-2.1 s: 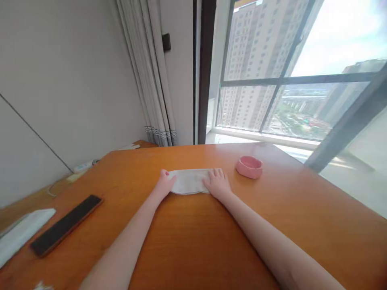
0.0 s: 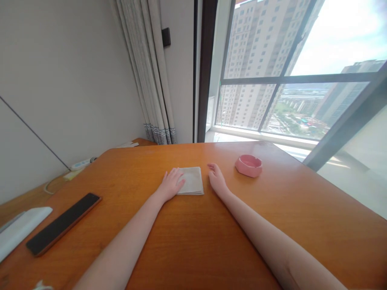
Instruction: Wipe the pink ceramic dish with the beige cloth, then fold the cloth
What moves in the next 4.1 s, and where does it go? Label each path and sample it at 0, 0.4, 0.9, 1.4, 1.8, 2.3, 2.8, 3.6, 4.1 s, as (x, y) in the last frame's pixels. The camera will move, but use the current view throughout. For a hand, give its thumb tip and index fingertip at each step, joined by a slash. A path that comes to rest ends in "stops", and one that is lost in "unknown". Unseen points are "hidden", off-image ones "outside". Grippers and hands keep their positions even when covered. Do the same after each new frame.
beige cloth: (189, 180) (209, 181) (266, 201) (285, 200) (281, 202) stops
left hand: (184, 179)/(184, 175) (186, 183)/(186, 175) (183, 182)/(183, 176) (185, 179)/(188, 177) (188, 178)/(189, 179) (189, 184)/(193, 181) stops
right hand: (212, 172)/(207, 164) (193, 186)/(194, 176) (247, 205)/(243, 190) (256, 189)/(250, 177) (192, 178)/(190, 165) (189, 181)/(184, 178) (190, 181)/(184, 176) (190, 181)/(184, 176) (193, 177)/(189, 171)

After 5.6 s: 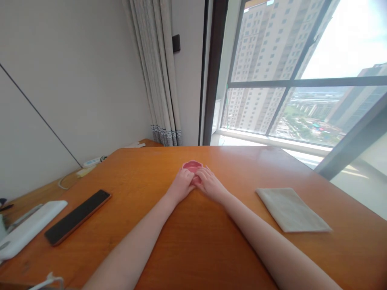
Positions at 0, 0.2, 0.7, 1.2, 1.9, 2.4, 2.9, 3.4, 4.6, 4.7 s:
beige cloth: (291, 209) (291, 209) (291, 209) (290, 209) (163, 215) (122, 209) stops
pink ceramic dish: (192, 170) (163, 164) (141, 171) stops
left hand: (197, 185)/(195, 181) (170, 175)/(165, 175) (151, 176)/(147, 173) (167, 174)/(168, 170) (154, 214)/(157, 209) (140, 192)/(147, 187) (200, 185)/(203, 183) stops
right hand: (197, 183)/(193, 174) (202, 177)/(202, 164) (202, 182)/(201, 176) (279, 197)/(275, 193) (217, 203)/(214, 200) (206, 181)/(207, 176) (202, 182)/(197, 181) stops

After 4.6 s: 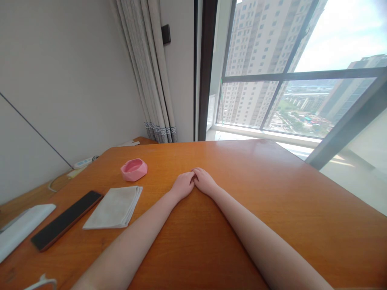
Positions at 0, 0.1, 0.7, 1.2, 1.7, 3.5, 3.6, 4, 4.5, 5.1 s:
beige cloth: (115, 207) (115, 207) (115, 207) (115, 207) (115, 207) hidden (197, 163) (192, 164) (231, 153) (195, 178)
pink ceramic dish: (134, 170) (134, 170) (134, 170) (134, 169) (192, 175) (194, 184) (194, 184) (194, 184) (194, 184) (186, 172)
left hand: (193, 181)/(197, 179) (193, 181)/(197, 179) (170, 167)/(170, 161) (143, 171)/(138, 170) (199, 187)/(196, 181) unknown
right hand: (195, 177)/(190, 176) (196, 177)/(191, 176) (197, 178)/(191, 175) (195, 176)/(191, 174) (206, 161)/(200, 163) (209, 155)/(198, 158) (215, 147)/(197, 152) (203, 169)/(195, 161) (221, 159)/(217, 150) (191, 186)/(188, 182)

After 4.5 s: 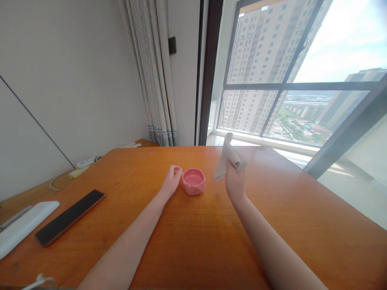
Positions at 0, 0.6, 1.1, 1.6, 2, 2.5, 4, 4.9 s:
beige cloth: (230, 158) (195, 180) (192, 180) stops
pink ceramic dish: (193, 181) (188, 174) (184, 173) (182, 171) (186, 172) (186, 171) (184, 173) (186, 169)
left hand: (181, 167)/(181, 169) (187, 176)/(184, 170) (181, 176)/(181, 166) (180, 174)/(179, 167) (184, 176)/(181, 175) (185, 175)/(178, 167) (185, 177)/(180, 165) (183, 176)/(175, 163)
right hand: (220, 163)/(217, 155) (191, 189)/(188, 185) stops

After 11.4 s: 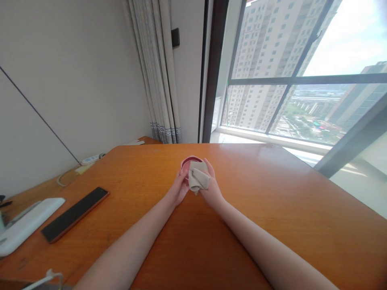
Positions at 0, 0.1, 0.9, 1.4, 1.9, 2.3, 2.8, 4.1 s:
pink ceramic dish: (191, 169) (194, 171) (192, 179) (195, 183) (196, 179) (190, 171) (193, 170) (195, 179)
left hand: (186, 168)/(193, 164) (185, 168)/(194, 165) (188, 170)/(193, 166) (192, 173)/(198, 171) (189, 170)/(194, 165) (187, 169)/(194, 166) (187, 169)/(191, 161) (188, 170)/(196, 166)

